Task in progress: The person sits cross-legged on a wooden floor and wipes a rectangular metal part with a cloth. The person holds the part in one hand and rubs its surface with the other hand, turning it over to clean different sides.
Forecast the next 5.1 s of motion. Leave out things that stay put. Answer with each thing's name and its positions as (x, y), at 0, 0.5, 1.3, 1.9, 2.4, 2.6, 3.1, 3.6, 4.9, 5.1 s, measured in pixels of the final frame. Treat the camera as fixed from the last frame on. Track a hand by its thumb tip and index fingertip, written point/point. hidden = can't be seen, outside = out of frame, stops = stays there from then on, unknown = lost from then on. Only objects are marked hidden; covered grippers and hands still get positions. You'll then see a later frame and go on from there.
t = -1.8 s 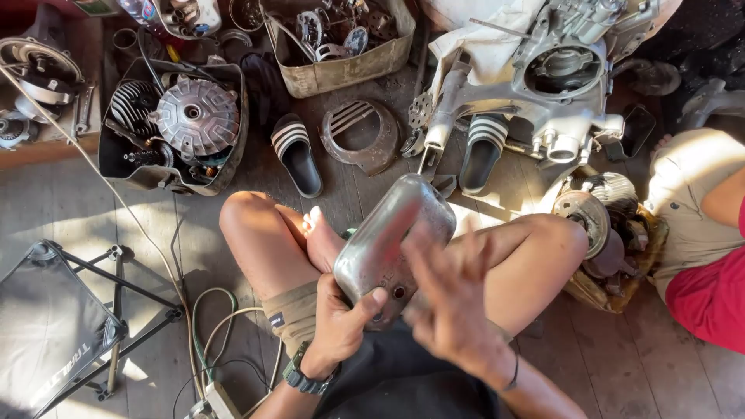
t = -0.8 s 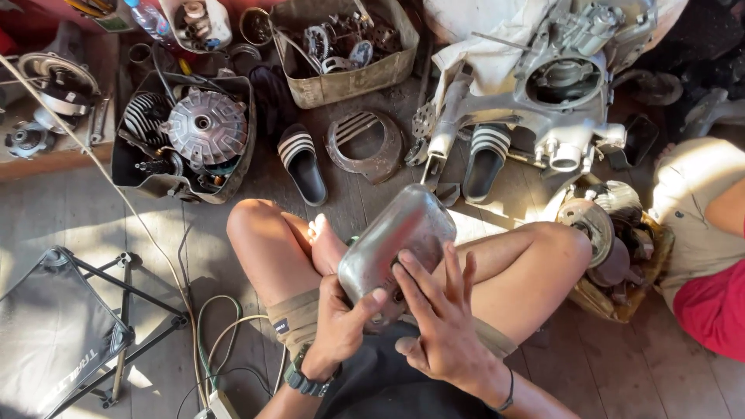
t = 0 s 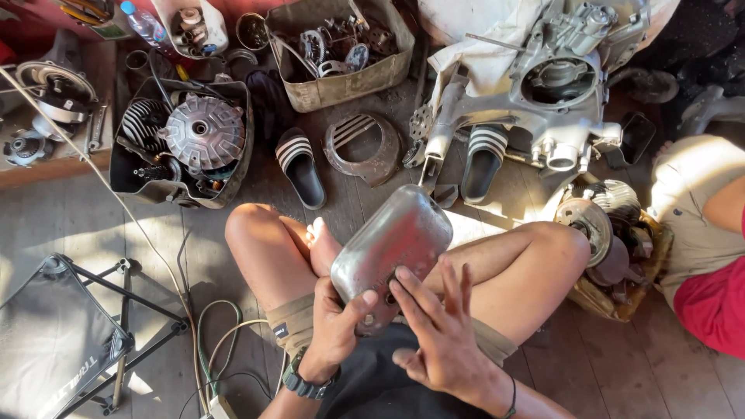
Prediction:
left hand: (366, 297)/(365, 287) (363, 301)/(361, 286) (368, 298)/(368, 293) (366, 300)/(362, 288) (362, 298)/(360, 284) (365, 300)/(364, 289) (374, 304)/(372, 300) (361, 299)/(357, 286) (350, 296)/(352, 287) (351, 296)/(351, 286)
right hand: (391, 354)/(397, 285) (388, 355)/(395, 281) (381, 346)/(389, 277) (388, 336)/(391, 268) (377, 348)/(385, 278) (389, 328)/(405, 260) (409, 300)/(424, 231) (407, 298)/(412, 241) (380, 331)/(389, 273) (380, 341)/(389, 278)

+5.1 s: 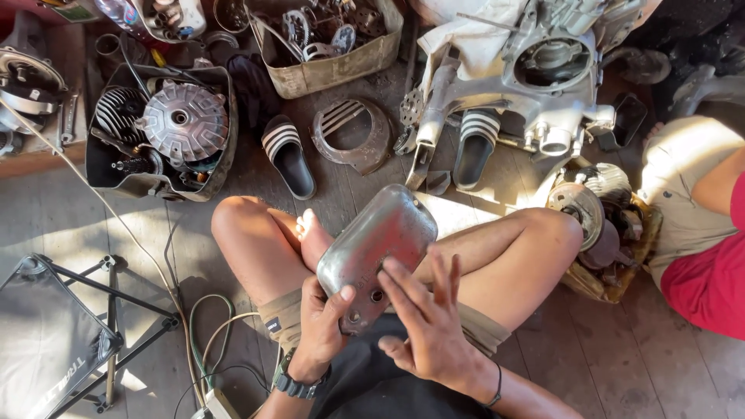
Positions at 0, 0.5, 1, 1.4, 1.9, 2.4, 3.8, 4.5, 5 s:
shiny rectangular metal cover: (376, 256) (378, 259) (380, 262) (371, 262) (372, 268) (365, 270) (384, 278) (383, 269) (384, 270)
left hand: (345, 293)/(344, 283) (348, 294)/(350, 284) (349, 297)/(348, 285) (340, 295)/(341, 288) (342, 298)/(345, 292) (336, 303)/(337, 288) (372, 320)/(371, 317) (377, 318)/(373, 316) (379, 320)/(372, 321)
right hand: (377, 340)/(383, 275) (382, 332)/(389, 264) (410, 293)/(419, 234) (368, 345)/(372, 279) (364, 343)/(370, 276) (377, 318)/(382, 257) (394, 306)/(398, 250) (377, 337)/(372, 281) (376, 334)/(372, 277)

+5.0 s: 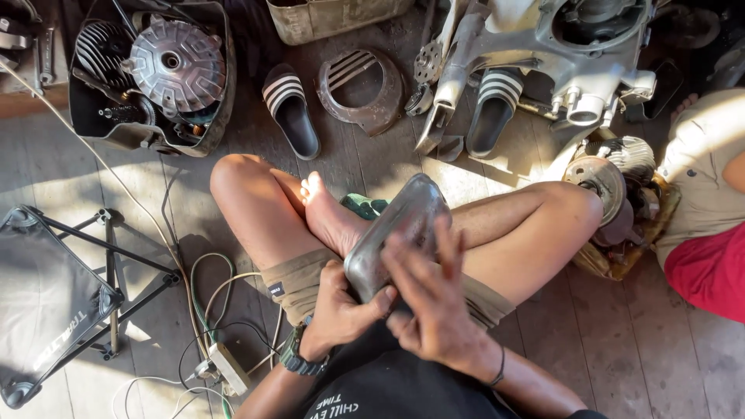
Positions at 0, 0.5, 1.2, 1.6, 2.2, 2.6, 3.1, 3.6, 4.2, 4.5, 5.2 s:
left hand: (390, 294)/(381, 294) (392, 297)/(379, 297) (386, 297)/(377, 298) (388, 300)/(387, 290) (384, 296)/(382, 288) (389, 302)/(385, 291) (394, 302)/(381, 297) (389, 305)/(383, 295) (372, 292)/(369, 279) (374, 295)/(375, 273) (372, 293)/(371, 283)
right hand: (388, 311)/(385, 249) (418, 275)/(426, 213) (386, 323)/(380, 260) (416, 283)/(421, 218) (400, 319)/(402, 249) (408, 294)/(409, 238) (388, 336)/(387, 266) (396, 339)/(391, 259) (380, 338)/(373, 266) (385, 309)/(388, 245) (382, 334)/(378, 258)

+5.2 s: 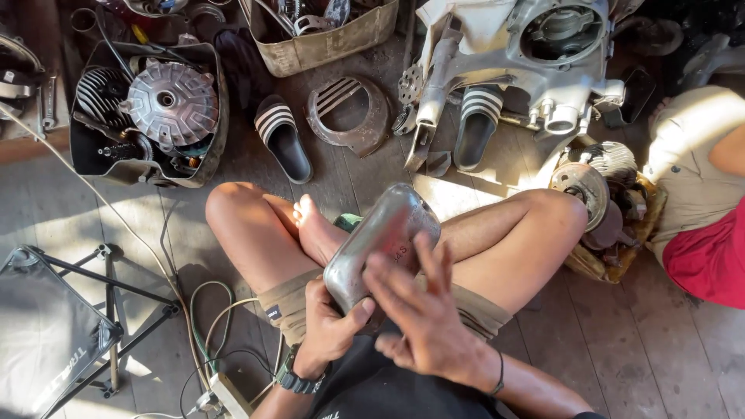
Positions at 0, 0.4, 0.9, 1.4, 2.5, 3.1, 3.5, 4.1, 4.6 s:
shiny rectangular metal cover: (381, 250) (372, 250) (361, 247) (363, 248) (368, 241) (365, 239) (379, 237) (392, 205) (395, 220)
left hand: (366, 305)/(364, 296) (357, 302)/(355, 282) (346, 298)/(345, 285) (347, 297)/(349, 285) (352, 290)/(351, 283) (352, 286)/(351, 280) (364, 286)/(363, 283) (367, 262)/(364, 244) (372, 275)/(372, 256)
right hand: (374, 342)/(367, 269) (383, 301)/(384, 242) (366, 325)/(365, 262) (360, 335)/(357, 270) (362, 333)/(357, 266) (376, 305)/(374, 248) (390, 307)/(394, 240) (390, 315)/(392, 240) (397, 306)/(407, 233)

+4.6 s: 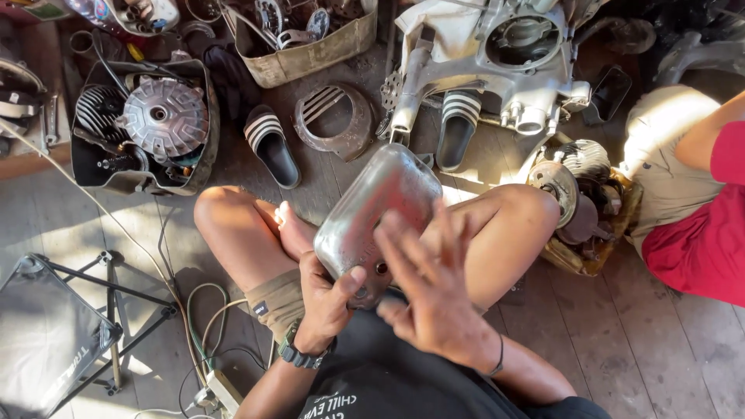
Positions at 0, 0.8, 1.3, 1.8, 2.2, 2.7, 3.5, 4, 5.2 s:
shiny rectangular metal cover: (377, 221) (385, 235) (378, 240) (375, 237) (376, 235) (372, 233) (367, 235) (372, 244) (376, 246)
left hand: (355, 273)/(355, 255) (363, 285)/(365, 269) (357, 293)/(357, 277) (355, 292)/(354, 279) (353, 287)/(354, 279) (354, 288)/(355, 280) (361, 294)/(356, 284) (362, 303)/(355, 295) (366, 304)/(357, 301)
right hand: (374, 301)/(383, 231) (385, 300)/(396, 235) (387, 295)/(396, 230) (394, 272)/(402, 211) (360, 318)/(361, 253) (361, 322)/(362, 258) (364, 339)/(358, 262) (368, 308)/(373, 240) (362, 328)/(353, 267)

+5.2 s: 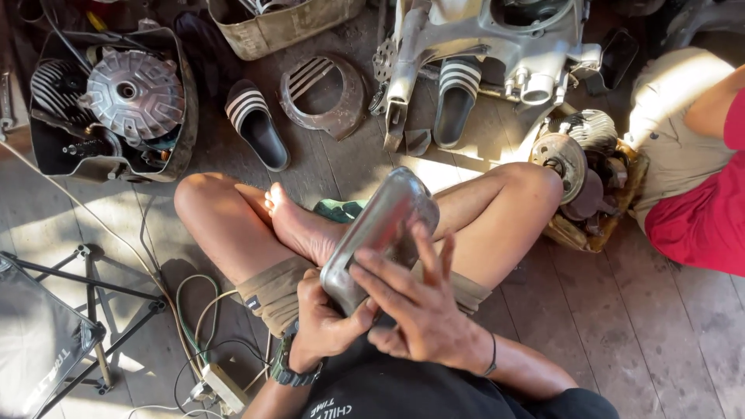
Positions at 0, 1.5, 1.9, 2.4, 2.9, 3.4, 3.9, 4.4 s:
left hand: (371, 304)/(361, 301) (373, 300)/(360, 295) (377, 302)/(367, 296) (376, 301)/(370, 288) (378, 305)/(374, 291) (381, 306)/(362, 304) (385, 303)/(372, 298) (389, 310)/(362, 315)
right hand: (368, 332)/(355, 266) (393, 283)/(387, 210) (367, 308)/(364, 252) (406, 276)/(401, 199) (375, 300)/(367, 250) (376, 350)/(361, 276) (386, 317)/(380, 238) (422, 265)/(408, 199)

